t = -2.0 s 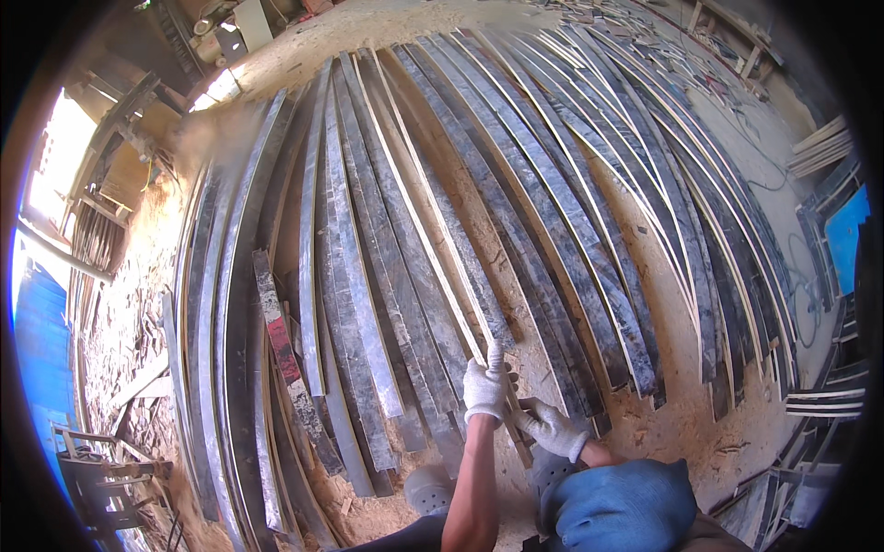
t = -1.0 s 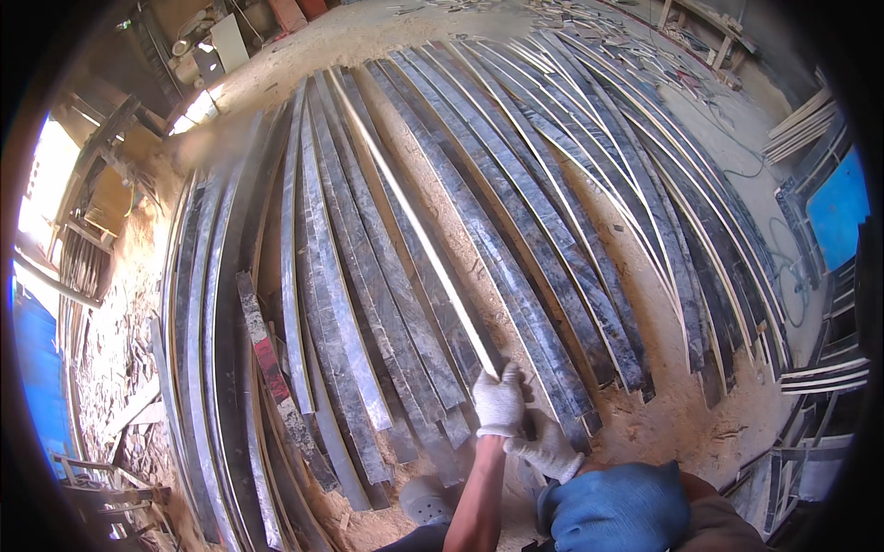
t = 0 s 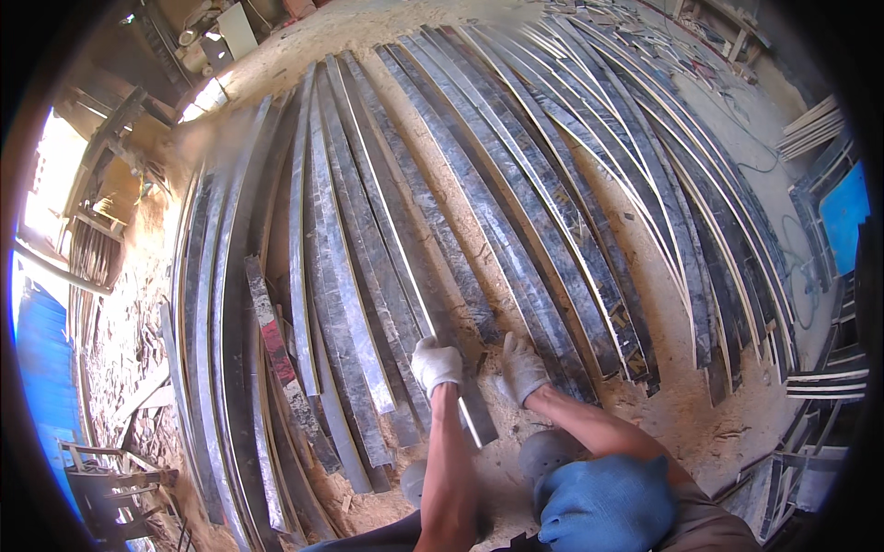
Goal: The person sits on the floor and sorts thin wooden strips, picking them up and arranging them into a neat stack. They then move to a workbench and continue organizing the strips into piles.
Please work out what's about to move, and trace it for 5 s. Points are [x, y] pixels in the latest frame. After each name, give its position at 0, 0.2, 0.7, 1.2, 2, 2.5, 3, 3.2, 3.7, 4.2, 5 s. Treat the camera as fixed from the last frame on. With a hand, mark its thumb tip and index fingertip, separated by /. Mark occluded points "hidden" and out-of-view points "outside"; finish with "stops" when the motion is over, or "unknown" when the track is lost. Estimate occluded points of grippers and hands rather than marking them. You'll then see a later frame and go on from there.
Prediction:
long dark-faced wooden strip: [398, 235] [407, 228] [401, 229] [409, 235] [411, 226] [420, 225] [414, 228] [418, 224] [428, 224] stops
mottled dark wooden strip: [430, 207] [445, 200] [427, 204] [439, 224] [429, 213] [439, 213] [432, 220] [436, 214] [449, 217] [441, 219] [447, 227]
few blue-grey wooden strips: [490, 221] [490, 221] [490, 221] [490, 221] [492, 215] [497, 217] [482, 223] [490, 216] [488, 216] [512, 231] [506, 236]
left hand: [443, 350]/[435, 339] [437, 351]/[435, 336] [448, 355]/[446, 345] [451, 353]/[445, 339] [484, 354]/[460, 335] [503, 353]/[471, 338] [498, 354]/[467, 341] [502, 353]/[470, 342] [532, 345]/[533, 344] [479, 357]/[511, 344] [517, 368]/[528, 356]
right hand: [492, 372]/[513, 338] [504, 365]/[525, 344] [495, 380]/[499, 365] [519, 411]/[519, 396] [553, 371]/[582, 338] [549, 376]/[585, 340] [535, 386]/[567, 339] [549, 380]/[581, 330] [516, 320]/[537, 306] [540, 341]/[545, 338] [530, 345]/[534, 342]

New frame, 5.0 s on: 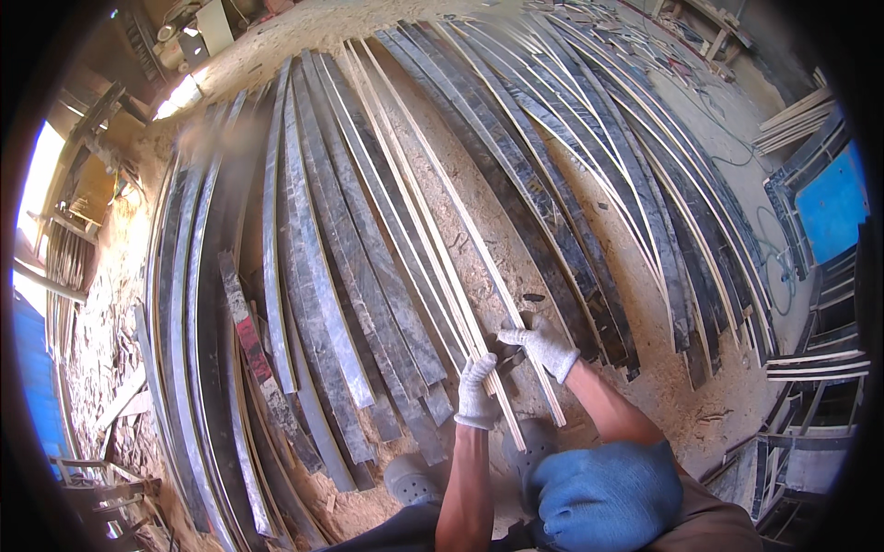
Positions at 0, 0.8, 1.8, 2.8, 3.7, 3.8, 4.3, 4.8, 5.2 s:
long dark-faced wooden strip: [389, 221] [389, 221] [382, 218] [399, 220] [406, 238] [393, 237] [442, 230] [409, 199] [399, 199]
mottled dark wooden strip: [409, 218] [407, 200] [395, 204] [414, 207] [417, 230] [403, 229] [453, 223] [417, 190] [411, 189]
few blue-grey wooden strips: [470, 224] [451, 219] [479, 214] [507, 203] stops
small bundle of plywood strips: hidden hidden hidden hidden hidden hidden hidden [334, 248] [352, 242]
left hand: [487, 357]/[498, 345] [490, 356]/[503, 342] [485, 365]/[482, 357] [503, 354]/[505, 351] [484, 380]/[461, 374] [476, 376]/[469, 367] [425, 322]/[396, 316] [394, 352]/[328, 342] [408, 337]/[384, 328]
right hand: [499, 333]/[502, 331] [503, 339]/[498, 342] [529, 378]/[525, 359] [564, 296]/[588, 252] [472, 347]/[499, 317] [460, 358]/[493, 325] [511, 344]/[528, 322] [507, 357]/[529, 314] [432, 361]/[461, 331]

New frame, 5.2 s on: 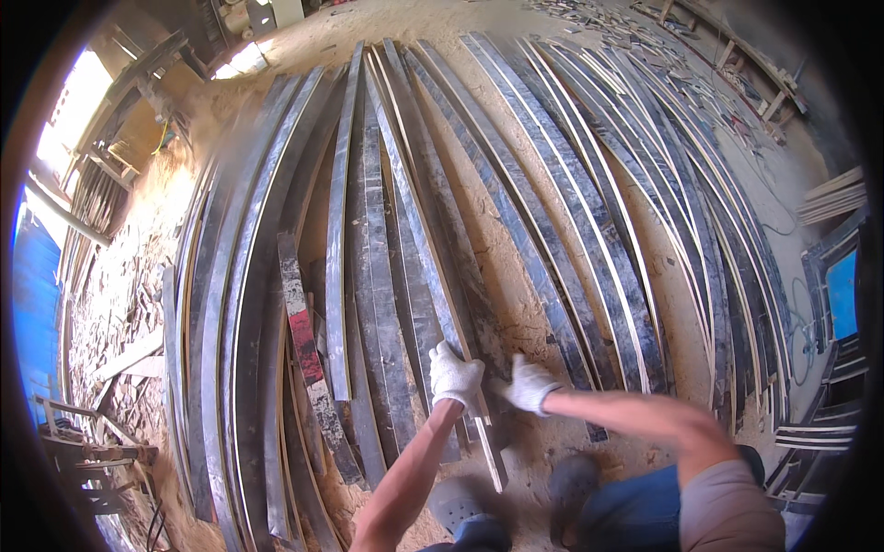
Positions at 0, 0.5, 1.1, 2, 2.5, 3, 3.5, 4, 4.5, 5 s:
small bundle of plywood strips: [431, 255] [431, 258] [427, 273] [454, 318] [448, 271] [446, 269] [512, 254] [545, 260] stops
long blue-grey plywood strip: hidden hidden hidden hidden hidden hidden [450, 263] [451, 253] [451, 242] [460, 263]
left hand: [473, 362]/[447, 349] [465, 355]/[469, 356] [463, 352]/[467, 345] [474, 350]/[472, 344] [513, 391]/[483, 390] [504, 365]/[509, 361] [469, 344]/[424, 327] [462, 409]/[415, 383] [460, 407]/[455, 393] [491, 399]/[470, 379]
right hand: [493, 389]/[522, 362] [477, 394]/[506, 375] [467, 405]/[476, 382] [485, 399]/[489, 376] [491, 449]/[514, 402] [504, 509]/[528, 468] [546, 406]/[566, 372] [476, 430]/[509, 400] [476, 424]/[496, 409] [489, 436]/[491, 422]

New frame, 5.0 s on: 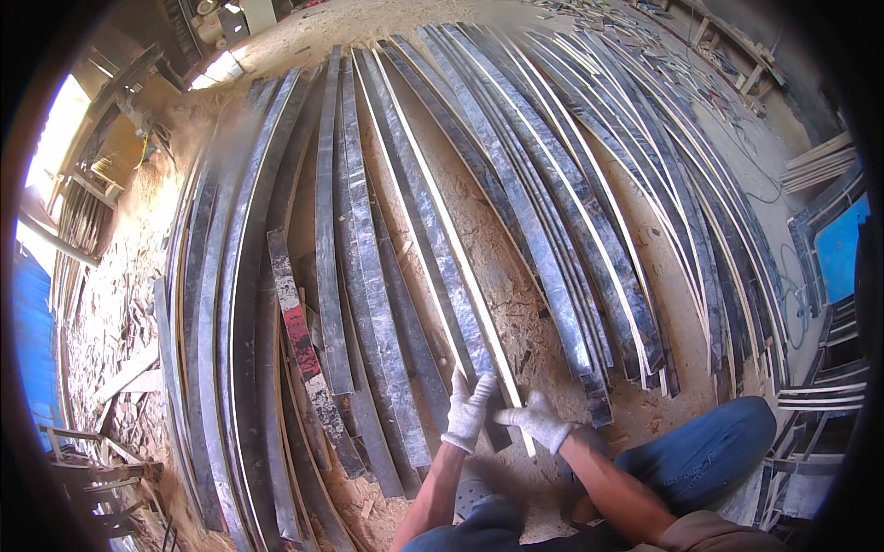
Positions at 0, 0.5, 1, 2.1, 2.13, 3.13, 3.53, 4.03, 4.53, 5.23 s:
bundle of long plywood strips: [418, 246] [428, 243] [426, 237] [369, 245] [367, 247] [445, 254] [452, 251] [462, 246] [462, 259] [466, 259]
left hand: [493, 376]/[470, 359] [493, 388]/[479, 367] [510, 402]/[462, 368] [453, 428]/[428, 398] [451, 428]/[425, 399] [366, 341]/[340, 336] [469, 396]/[447, 367] [477, 414]/[445, 377] [503, 406]/[463, 373] [471, 391]/[456, 382]
right hand: [494, 414]/[495, 401] [505, 426]/[504, 415] [513, 414]/[505, 406] [445, 406]/[475, 364] [447, 405]/[475, 366] [484, 401]/[483, 403] [497, 398]/[503, 399] [506, 393]/[499, 405] [501, 406]/[505, 399] [501, 408]/[510, 399]

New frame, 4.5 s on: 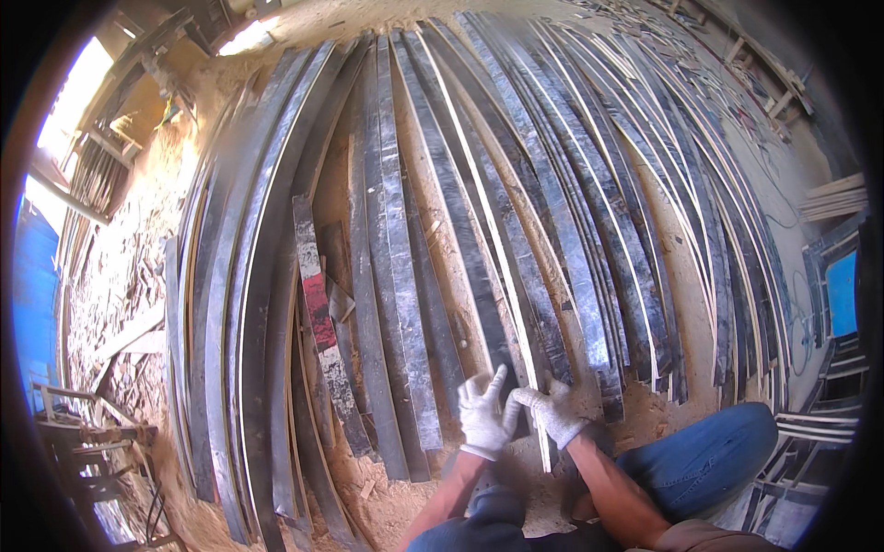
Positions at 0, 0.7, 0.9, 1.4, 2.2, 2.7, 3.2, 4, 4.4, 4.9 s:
bundle of long plywood strips: [495, 241] [499, 243] [493, 243] [503, 249] [509, 240] [501, 237] [511, 264] [463, 247] [403, 262] [378, 269]
short strip with red patch: [322, 320] [322, 320] [322, 320] [322, 320] [322, 320] [322, 320] [329, 324] [392, 281] hidden hidden
short dark wooden strip: hidden hidden hidden [397, 208] [397, 208] [384, 206] [322, 295] [398, 250] [427, 279] [398, 291]
left hand: [519, 394]/[484, 357] [488, 376]/[474, 366] [488, 388]/[482, 368] [450, 374]/[396, 352] [489, 343]/[472, 326] [423, 286]/[407, 293] [381, 416]/[356, 425] [462, 436]/[449, 414] [435, 419]/[450, 391] [382, 430]/[406, 388]
right hand: [518, 393]/[522, 387] [518, 396]/[526, 388] [513, 396]/[521, 389] [518, 393]/[525, 384] [526, 385]/[530, 376] [531, 388]/[545, 384] [522, 400]/[532, 395] [492, 439]/[504, 412] [487, 385]/[502, 360] [476, 403]/[487, 371]

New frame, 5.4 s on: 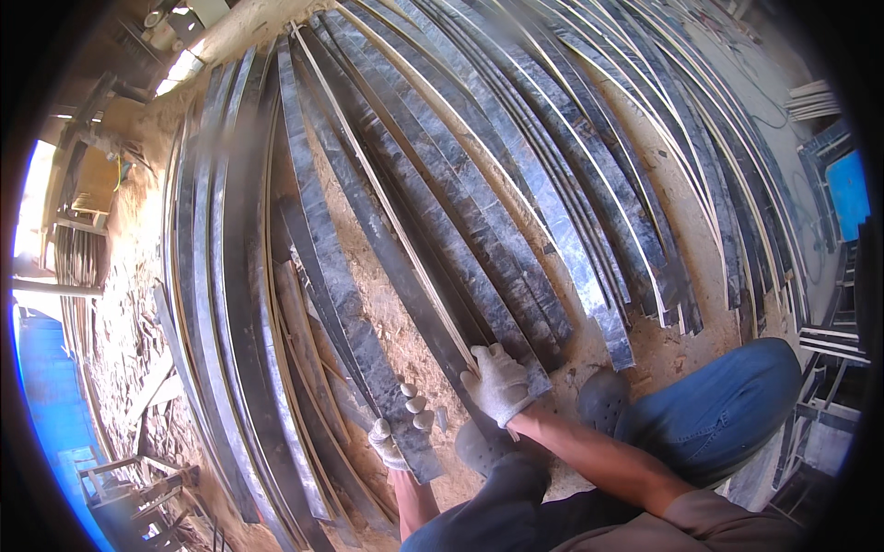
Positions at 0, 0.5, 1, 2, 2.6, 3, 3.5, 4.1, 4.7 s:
bundle of long plywood strips: [336, 276] [375, 282] [410, 290] hidden hidden hidden hidden hidden hidden
short dark wooden strip: [325, 304] [341, 287] hidden hidden hidden hidden hidden hidden hidden
left hand: [382, 424]/[396, 379] [454, 407]/[443, 383] [490, 390]/[475, 370] unknown
right hand: [465, 375]/[475, 354] [469, 354]/[479, 350] [421, 331]/[435, 282] unknown

